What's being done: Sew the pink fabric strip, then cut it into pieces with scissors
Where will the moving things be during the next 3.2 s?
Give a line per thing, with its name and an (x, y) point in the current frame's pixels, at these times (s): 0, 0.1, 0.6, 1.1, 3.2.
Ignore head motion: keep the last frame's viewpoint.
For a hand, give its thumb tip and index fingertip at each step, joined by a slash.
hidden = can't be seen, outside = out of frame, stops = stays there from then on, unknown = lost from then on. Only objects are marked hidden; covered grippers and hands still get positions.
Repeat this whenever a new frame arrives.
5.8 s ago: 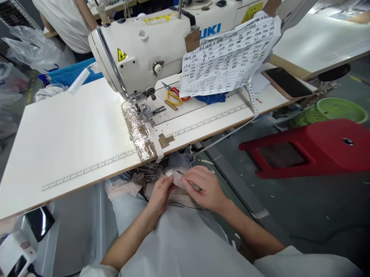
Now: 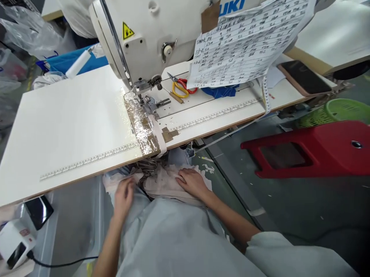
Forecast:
left hand: (131, 186)/(133, 180) (155, 181)/(159, 175) (171, 201)/(175, 198) (167, 190)/(168, 193) (20, 162)/(23, 153)
right hand: (177, 175)/(179, 177) (178, 181)/(180, 183) (186, 194)/(188, 199) (183, 173)/(183, 175) (245, 91)/(231, 87)

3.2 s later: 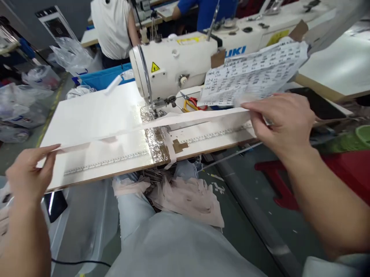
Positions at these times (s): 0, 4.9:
left hand: (59, 155)/(61, 149) (186, 179)/(188, 186)
right hand: (249, 116)/(238, 111) (195, 178)/(195, 185)

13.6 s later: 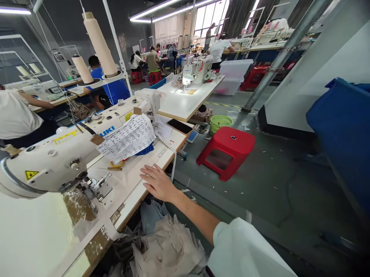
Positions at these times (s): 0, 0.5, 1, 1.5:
pink fabric strip: (101, 221) (93, 231) outside hidden
right hand: (144, 184)/(139, 177) (147, 175)/(144, 167) (140, 225)/(135, 229) (144, 268)/(148, 271)

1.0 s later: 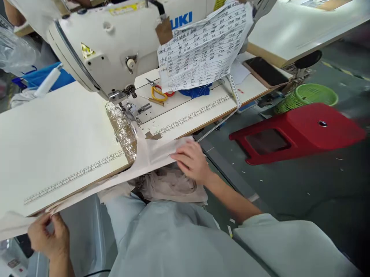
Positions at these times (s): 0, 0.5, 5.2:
left hand: (62, 210)/(61, 207) (123, 203)/(125, 196) unknown
right hand: (177, 158)/(170, 159) (165, 184)/(167, 187) (203, 116)/(201, 108)

